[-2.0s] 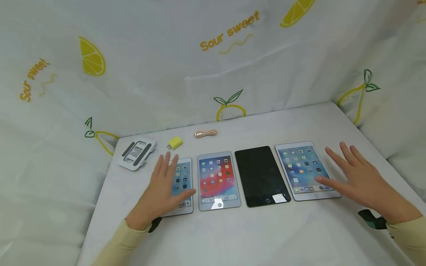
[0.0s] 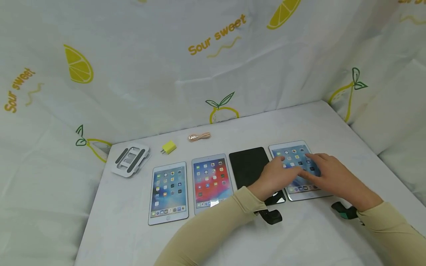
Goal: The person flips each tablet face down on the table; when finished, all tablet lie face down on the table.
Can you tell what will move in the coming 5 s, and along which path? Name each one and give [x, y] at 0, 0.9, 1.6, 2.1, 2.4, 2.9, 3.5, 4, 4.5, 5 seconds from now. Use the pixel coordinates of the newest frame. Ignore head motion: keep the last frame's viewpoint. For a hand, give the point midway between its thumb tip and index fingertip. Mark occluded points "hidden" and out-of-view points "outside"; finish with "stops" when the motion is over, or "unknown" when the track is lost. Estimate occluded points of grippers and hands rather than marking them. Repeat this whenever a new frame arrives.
large gold tablet with white front: [300, 170] [298, 168] [291, 165] [288, 163] [286, 163] [286, 162] [284, 161] [282, 162] [285, 165] [289, 166]
left hand: [300, 163] [292, 155] [283, 154] [280, 154] [279, 152] [284, 154] [283, 153] [284, 153] [287, 156] [291, 159]
right hand: [309, 165] [303, 164] [294, 164] [293, 164] [290, 164] [289, 164] [290, 163] [290, 163] [292, 162] [295, 161]

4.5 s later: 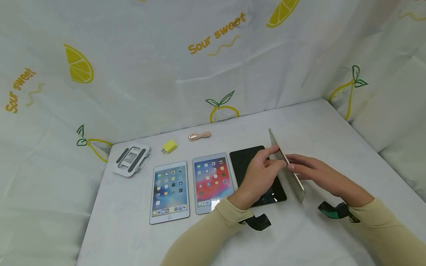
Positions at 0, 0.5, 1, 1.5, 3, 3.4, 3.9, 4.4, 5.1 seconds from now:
large gold tablet with white front: [286, 163] [290, 164] [294, 162] [305, 162] [301, 166] stops
left hand: [287, 154] [292, 157] [297, 156] [301, 160] [297, 159] [292, 159] [248, 164] [249, 167] [243, 162]
right hand: [293, 161] [296, 159] [305, 153] [322, 153] [324, 160] [323, 159] [276, 158] [260, 162] [257, 164]

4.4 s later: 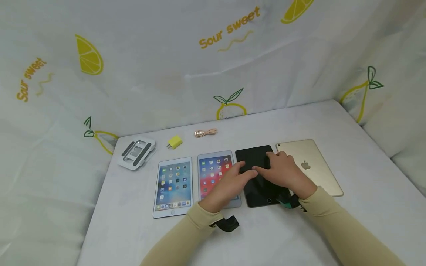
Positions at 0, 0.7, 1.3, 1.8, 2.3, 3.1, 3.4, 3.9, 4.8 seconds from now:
gray tablet with black front: [262, 175] [262, 173] [259, 172] [256, 171] [253, 171] [249, 169] [248, 169] [246, 169] [261, 168]
left hand: [255, 167] [249, 162] [246, 159] [245, 157] [244, 156] [243, 154] [242, 153] [243, 153] [252, 161]
right hand: [267, 162] [263, 164] [259, 164] [255, 164] [253, 163] [248, 160] [247, 160] [246, 160] [270, 155]

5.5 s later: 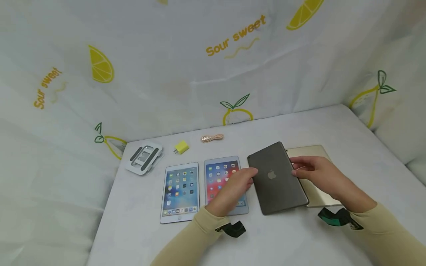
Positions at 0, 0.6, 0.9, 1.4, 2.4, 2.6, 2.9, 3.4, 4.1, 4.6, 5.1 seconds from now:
left hand: [261, 170] [260, 170] [259, 170] [258, 169] [228, 167] [220, 170] [219, 172] [217, 170] [215, 167] [213, 167] [213, 164]
right hand: [295, 166] [295, 171] [294, 172] [286, 175] [247, 171] [233, 174] [230, 175] [229, 175] [229, 174] [227, 175] [224, 171]

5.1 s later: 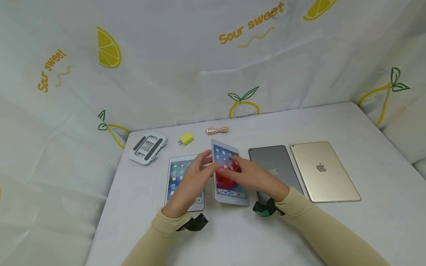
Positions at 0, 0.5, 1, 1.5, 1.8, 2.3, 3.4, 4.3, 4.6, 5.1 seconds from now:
gold tablet with red screen: [229, 172] [228, 172] [227, 171] [224, 171] [223, 171] [220, 169] [236, 173] [233, 177] stops
left hand: [220, 157] [220, 156] [222, 157] [222, 157] [223, 157] [224, 159] [233, 167] [228, 168] stops
right hand: [230, 164] [229, 162] [228, 162] [225, 162] [224, 162] [223, 162] [246, 161] [249, 168] stops

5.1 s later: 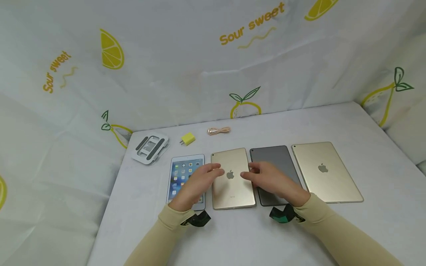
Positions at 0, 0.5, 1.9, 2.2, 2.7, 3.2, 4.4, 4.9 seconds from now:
left hand: [227, 168] [227, 168] [183, 175] [180, 176] [174, 171] [173, 164] [184, 157] [185, 158]
right hand: [250, 171] [246, 174] [197, 176] [195, 177] [196, 176] [195, 174] [190, 173] [187, 174]

